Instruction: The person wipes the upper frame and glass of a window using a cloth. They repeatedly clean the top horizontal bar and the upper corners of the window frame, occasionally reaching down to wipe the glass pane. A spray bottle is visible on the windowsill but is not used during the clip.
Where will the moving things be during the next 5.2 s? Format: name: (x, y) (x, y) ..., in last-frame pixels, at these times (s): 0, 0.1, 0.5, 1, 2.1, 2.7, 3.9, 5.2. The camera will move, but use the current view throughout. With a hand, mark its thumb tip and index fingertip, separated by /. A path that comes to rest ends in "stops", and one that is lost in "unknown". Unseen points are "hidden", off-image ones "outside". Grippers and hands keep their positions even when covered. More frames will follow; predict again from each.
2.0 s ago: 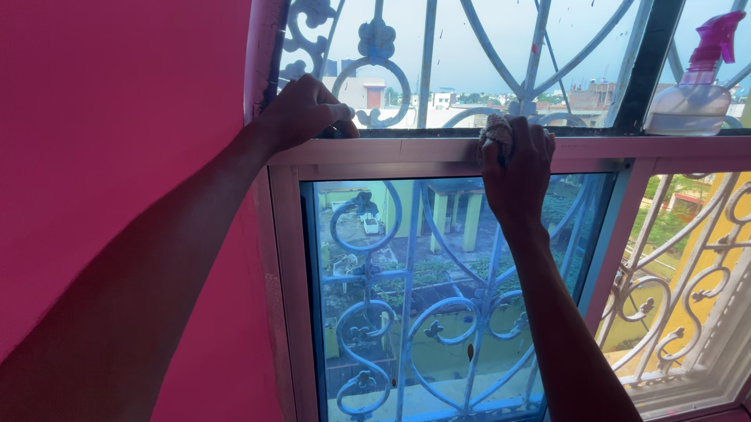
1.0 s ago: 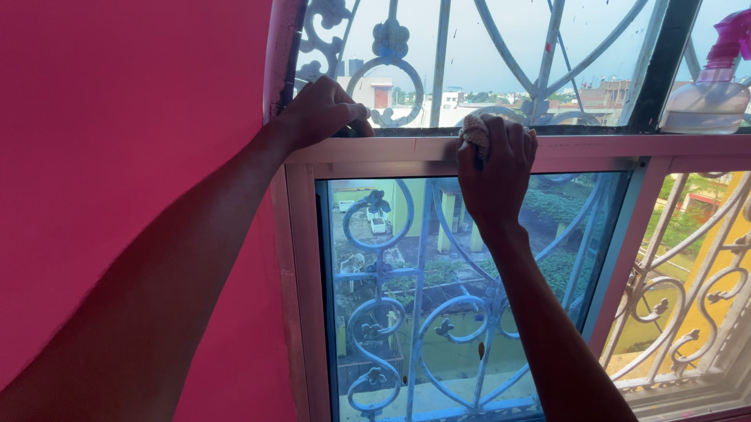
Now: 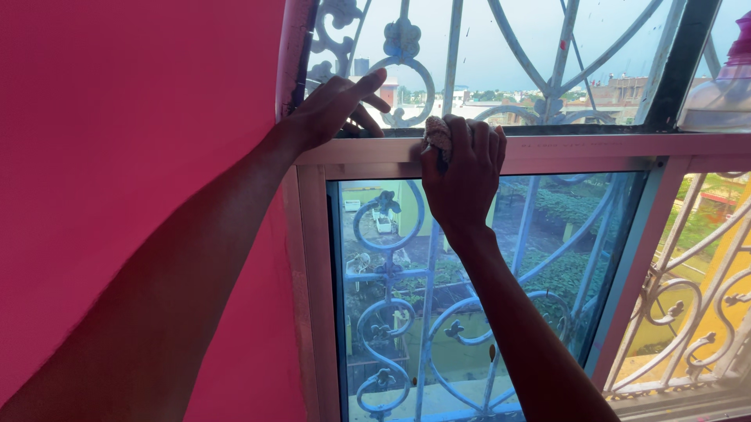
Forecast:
crumpled cleaning cloth: (439, 132) (437, 133) (413, 136) (363, 139) (394, 136) (477, 134) (582, 134) (468, 136)
left hand: (378, 72)/(386, 112) (377, 67)/(387, 110) (372, 65)/(388, 112) (358, 57)/(383, 105) (363, 64)/(371, 121) (372, 73)/(372, 122) (386, 120)/(381, 123) (383, 140)/(376, 127)
right hand: (428, 143)/(446, 120) (427, 143)/(445, 120) (404, 145)/(421, 123) (357, 150)/(374, 123) (388, 145)/(407, 118) (470, 143)/(485, 121) (574, 149)/(583, 124) (460, 141)/(472, 121)

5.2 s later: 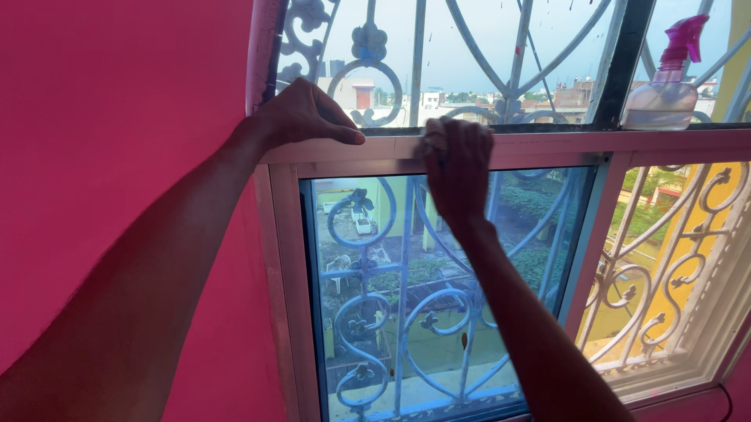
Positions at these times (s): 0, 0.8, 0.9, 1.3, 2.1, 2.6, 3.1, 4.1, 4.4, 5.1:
crumpled cleaning cloth: (437, 138) (304, 178) (310, 181) (312, 186) (387, 176) (442, 170) (473, 169) (560, 168) stops
left hand: (355, 144)/(348, 131) (351, 126)/(339, 127) (351, 124)/(339, 127) (351, 130)/(337, 128) (330, 105)/(313, 122) (320, 93)/(302, 115) (314, 90)/(295, 117) (313, 87)/(292, 115) (318, 93)/(298, 114) (319, 97)/(296, 118)
right hand: (430, 144)/(440, 124) (305, 210)/(295, 188) (306, 212)/(290, 189) (311, 207)/(291, 182) (392, 197)/(377, 170) (446, 197)/(436, 167) (473, 193)/(469, 165) (555, 188)/(563, 153) (564, 192)/(572, 153) (559, 194)/(573, 151)

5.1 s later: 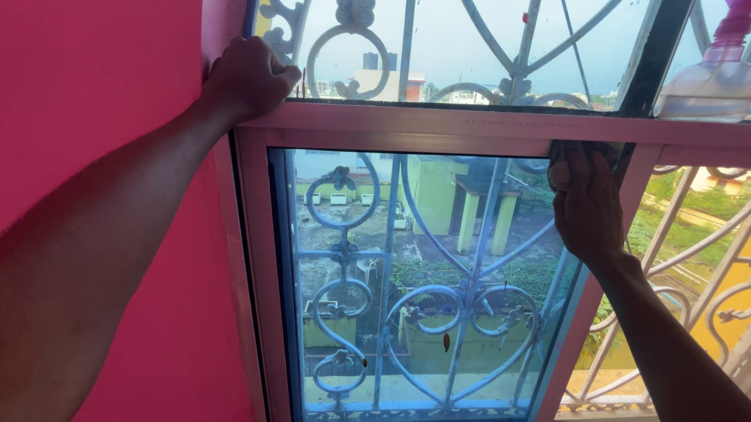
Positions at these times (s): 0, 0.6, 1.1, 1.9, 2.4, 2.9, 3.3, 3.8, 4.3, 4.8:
crumpled cleaning cloth: (568, 164) (566, 165) (565, 165) (564, 167) (565, 168) (566, 173) (564, 179) (563, 181) (563, 183) (564, 194)
left hand: (294, 71)/(271, 93) (292, 71)/(272, 90) (293, 74)/(274, 92) (284, 72)/(275, 77) (281, 68)/(273, 79) stops
right hand: (563, 194)/(578, 145) (561, 194)/(576, 144) (559, 194)/(576, 145) (559, 195)/(575, 146) (562, 195)/(576, 148) (559, 201)/(575, 158) (557, 206)/(571, 163) (555, 209)/(570, 166) (554, 213)/(569, 168) (550, 220)/(571, 179)

